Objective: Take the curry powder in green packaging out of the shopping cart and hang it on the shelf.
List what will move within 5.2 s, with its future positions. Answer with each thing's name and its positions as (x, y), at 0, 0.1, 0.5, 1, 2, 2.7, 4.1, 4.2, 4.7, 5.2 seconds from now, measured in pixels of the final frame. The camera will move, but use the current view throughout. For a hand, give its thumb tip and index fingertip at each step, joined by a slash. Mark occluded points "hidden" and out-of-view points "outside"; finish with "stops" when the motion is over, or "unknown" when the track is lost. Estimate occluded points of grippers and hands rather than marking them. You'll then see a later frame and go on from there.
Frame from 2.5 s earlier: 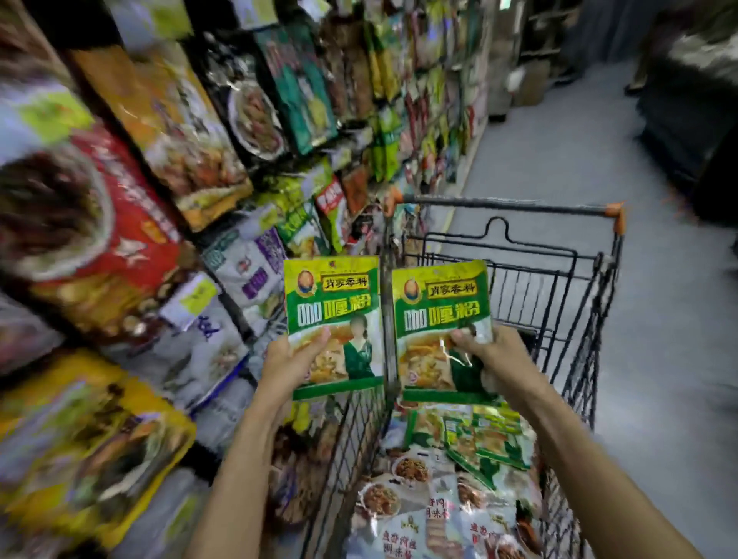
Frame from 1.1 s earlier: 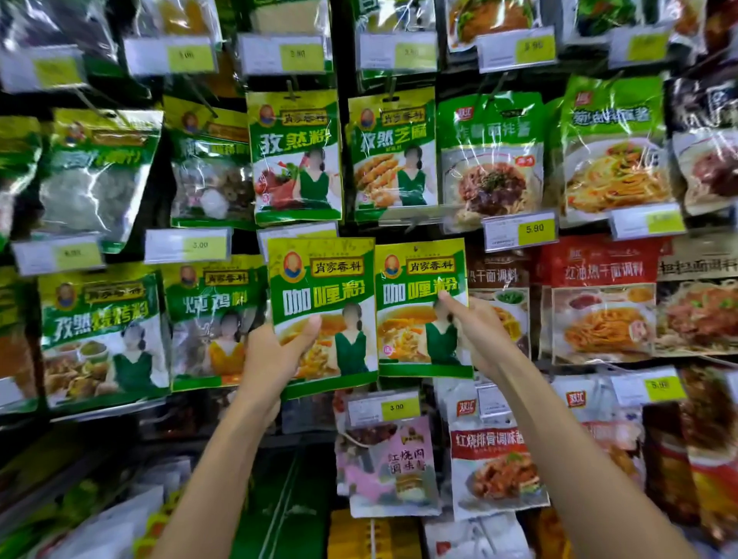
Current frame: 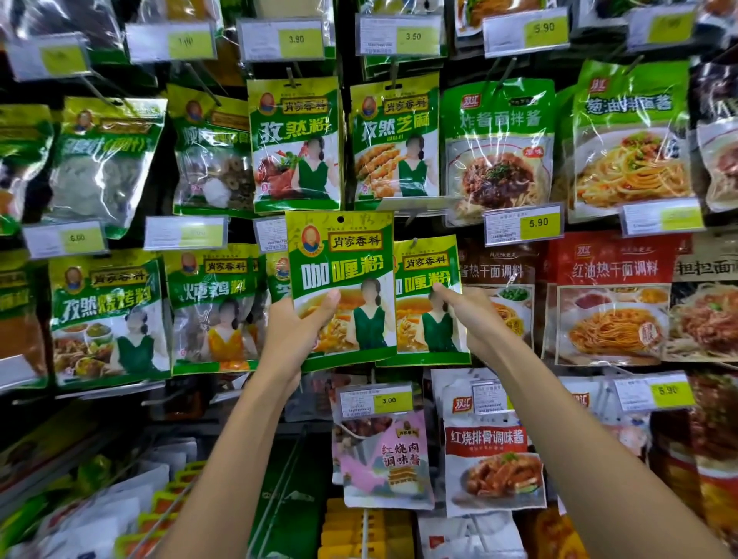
green curry powder packet: (341, 288) (344, 290) (368, 299) (413, 313) (407, 300) stops
left hand: (340, 288)/(334, 279) (343, 288)/(337, 283) (369, 304)/(372, 305) (353, 283)/(349, 282) (306, 232)/(300, 207) (306, 235)/(301, 207) outside outside outside outside
right hand: (432, 285)/(431, 311) (433, 282)/(433, 302) (442, 285)/(443, 290) (435, 311)/(428, 316) (426, 292)/(425, 306) (447, 298)/(454, 302) unknown

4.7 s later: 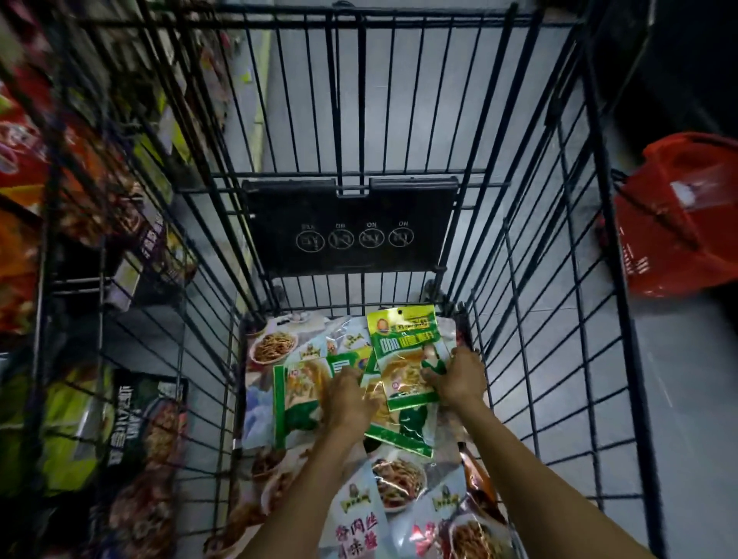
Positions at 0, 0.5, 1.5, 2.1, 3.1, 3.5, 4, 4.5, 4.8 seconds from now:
green curry powder packet: (407, 355) (420, 347) hidden hidden hidden hidden hidden hidden hidden
green curry powder packet: (394, 415) (351, 373) hidden hidden hidden hidden hidden hidden hidden
left hand: (379, 396)/(357, 372) (343, 392)/(338, 380) unknown

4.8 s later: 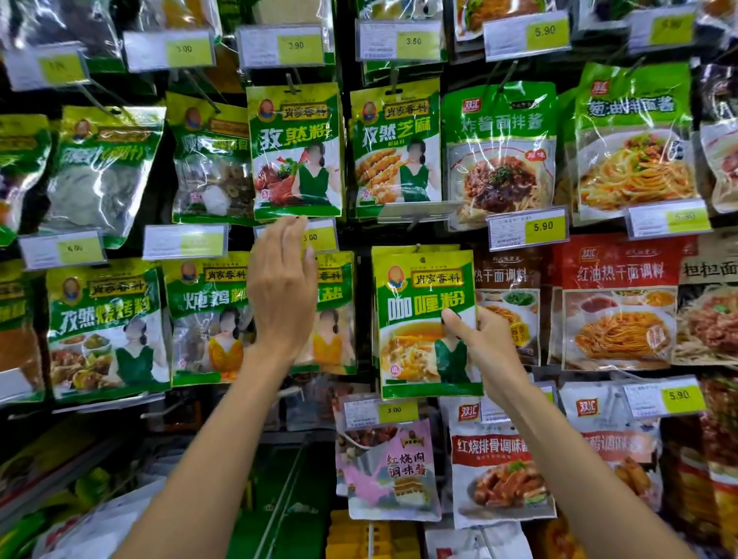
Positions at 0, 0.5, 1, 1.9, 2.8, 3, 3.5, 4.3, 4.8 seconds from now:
green curry powder packet: (428, 323) (422, 311) (415, 305) hidden hidden hidden hidden hidden hidden
left hand: (304, 245)/(297, 222) (307, 238)/(292, 212) (305, 244)/(292, 216) outside outside outside outside outside outside
right hand: (443, 308)/(443, 323) (438, 293)/(440, 311) (430, 291)/(437, 296) outside unknown

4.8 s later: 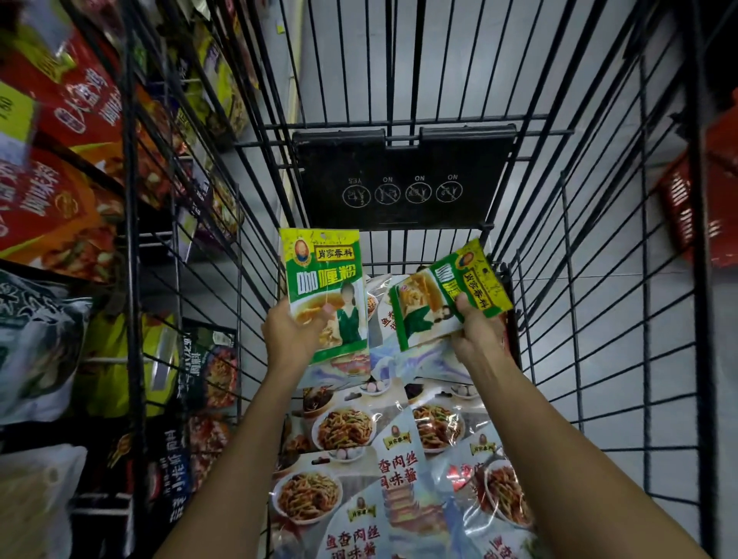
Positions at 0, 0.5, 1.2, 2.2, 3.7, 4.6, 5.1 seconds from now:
green curry powder packet: (325, 294) (308, 269) hidden hidden hidden hidden hidden
green curry powder packet: (449, 296) (467, 263) hidden hidden hidden hidden hidden
left hand: (328, 305)/(314, 300) (298, 264)/(309, 286) unknown
right hand: (451, 298)/(455, 293) (475, 242)/(473, 244) unknown

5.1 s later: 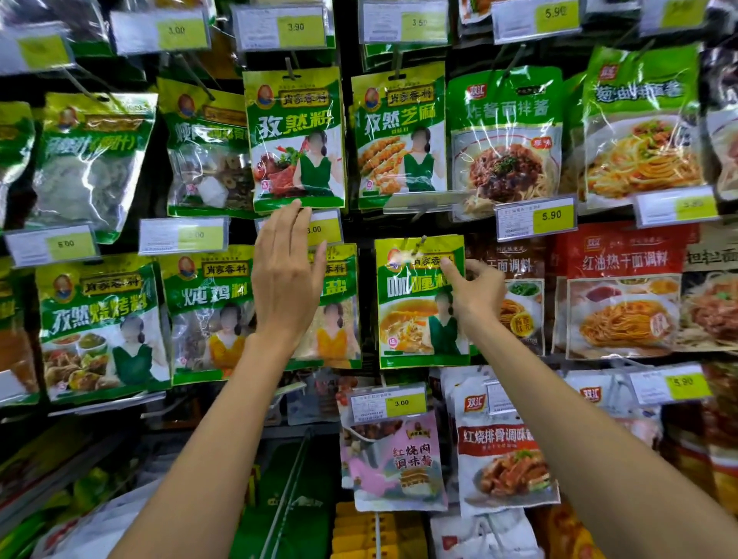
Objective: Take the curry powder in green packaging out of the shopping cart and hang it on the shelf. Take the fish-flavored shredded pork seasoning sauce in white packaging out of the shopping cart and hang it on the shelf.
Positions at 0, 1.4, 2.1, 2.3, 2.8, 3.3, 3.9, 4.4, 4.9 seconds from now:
left hand: (320, 239)/(302, 209) outside outside outside outside outside outside outside outside

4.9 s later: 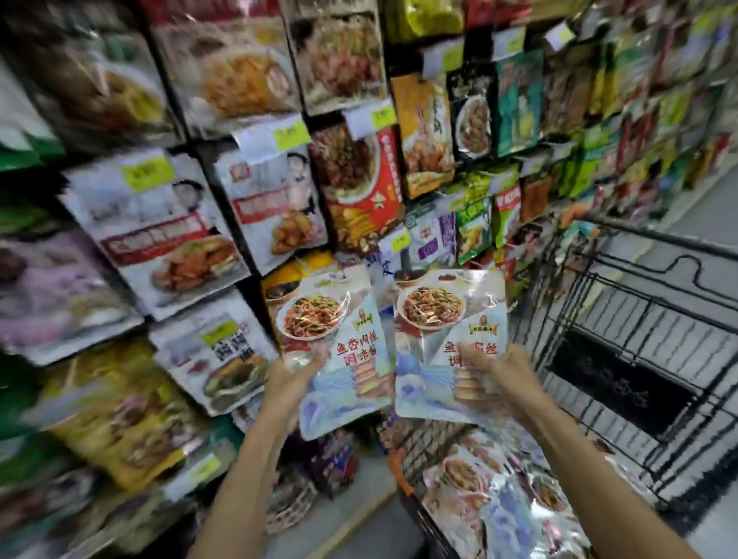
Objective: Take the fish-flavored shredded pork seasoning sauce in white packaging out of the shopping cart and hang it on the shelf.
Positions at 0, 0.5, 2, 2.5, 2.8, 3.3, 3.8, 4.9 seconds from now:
white fish-flavored pork sauce packet: (450, 343) (206, 323) outside hidden hidden hidden hidden hidden
white fish-flavored pork sauce packet: (332, 350) outside outside outside outside outside outside hidden
left hand: (328, 349)/(326, 356) outside outside outside outside outside outside (360, 487)/(362, 499)
right hand: (456, 345)/(460, 357) (190, 329)/(210, 335) outside outside outside outside outside outside

